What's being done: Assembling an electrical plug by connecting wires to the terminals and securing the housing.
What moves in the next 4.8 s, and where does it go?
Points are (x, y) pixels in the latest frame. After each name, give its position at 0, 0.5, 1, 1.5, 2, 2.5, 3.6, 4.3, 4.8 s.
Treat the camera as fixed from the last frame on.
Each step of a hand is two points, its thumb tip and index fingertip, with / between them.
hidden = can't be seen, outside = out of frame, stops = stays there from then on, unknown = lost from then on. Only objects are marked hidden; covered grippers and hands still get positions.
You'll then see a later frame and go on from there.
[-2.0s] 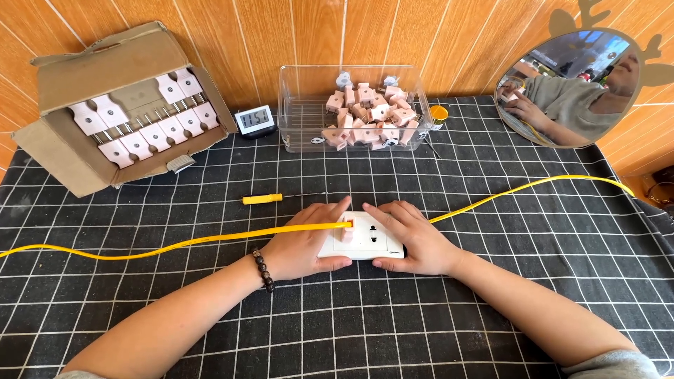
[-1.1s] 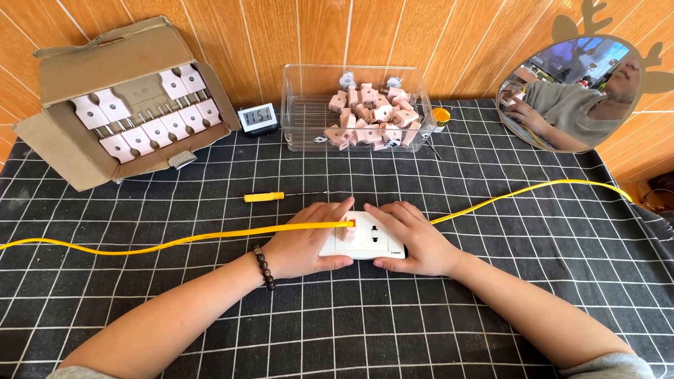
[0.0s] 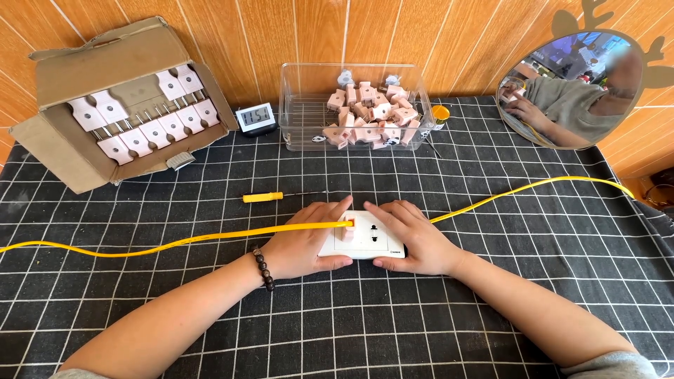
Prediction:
pink plug with yellow cable: (347, 226) (347, 226) (346, 227) (371, 214) (375, 228) stops
left hand: (348, 264)/(353, 204) (349, 264)/(353, 208) (351, 242)/(355, 213) (375, 220)/(374, 208) (366, 246)/(370, 216) (348, 260)/(354, 207) stops

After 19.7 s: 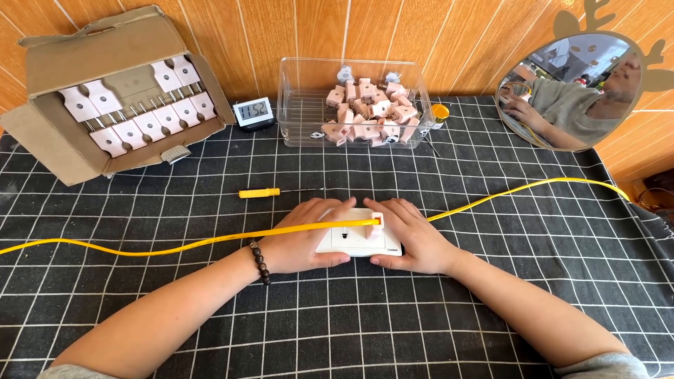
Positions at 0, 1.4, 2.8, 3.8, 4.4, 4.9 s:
pink plug with yellow cable: (375, 225) (375, 225) (356, 216) (362, 204) (383, 201) (388, 201)
white power socket: (360, 233) (360, 233) (435, 219) (518, 194) stops
yellow-handled screwdriver: (270, 192) (270, 192) (270, 192) (270, 192) (285, 191) (329, 199)
left hand: (346, 263)/(356, 206) (345, 262)/(356, 209) (355, 261)/(368, 222) (356, 261)/(369, 214) (265, 206)/(276, 188) (319, 205)/(332, 193)
right hand: (368, 265)/(365, 208) (369, 264)/(365, 211) (441, 252)/(463, 196) (376, 188)/(350, 214) (394, 188)/(364, 184) (401, 185)/(363, 180)

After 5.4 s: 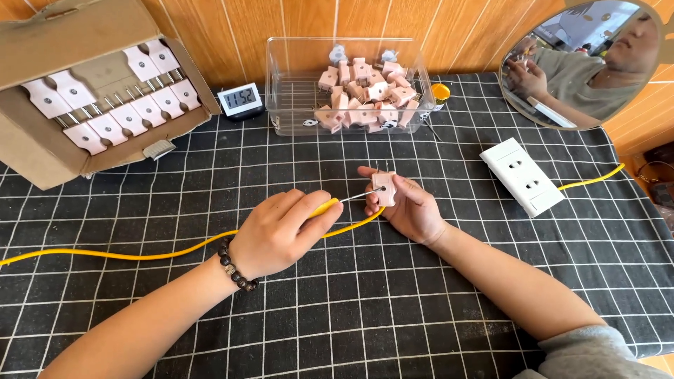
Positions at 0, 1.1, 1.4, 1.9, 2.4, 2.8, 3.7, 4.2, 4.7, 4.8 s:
yellow-handled screwdriver: (329, 204) (320, 194) (317, 194) (316, 191) (321, 191) (320, 192) stops
left hand: (323, 211)/(339, 207) (316, 198)/(329, 179) (313, 197)/(324, 174) (314, 190)/(319, 173) (316, 185)/(322, 178) (317, 190)/(322, 177) (314, 192)/(321, 170) (312, 189)/(319, 181) (316, 195)/(322, 174) (313, 189)/(322, 178)
right hand: (395, 177)/(362, 171) (381, 178)/(368, 168) (377, 180)/(365, 170) (375, 182)/(365, 170) stops

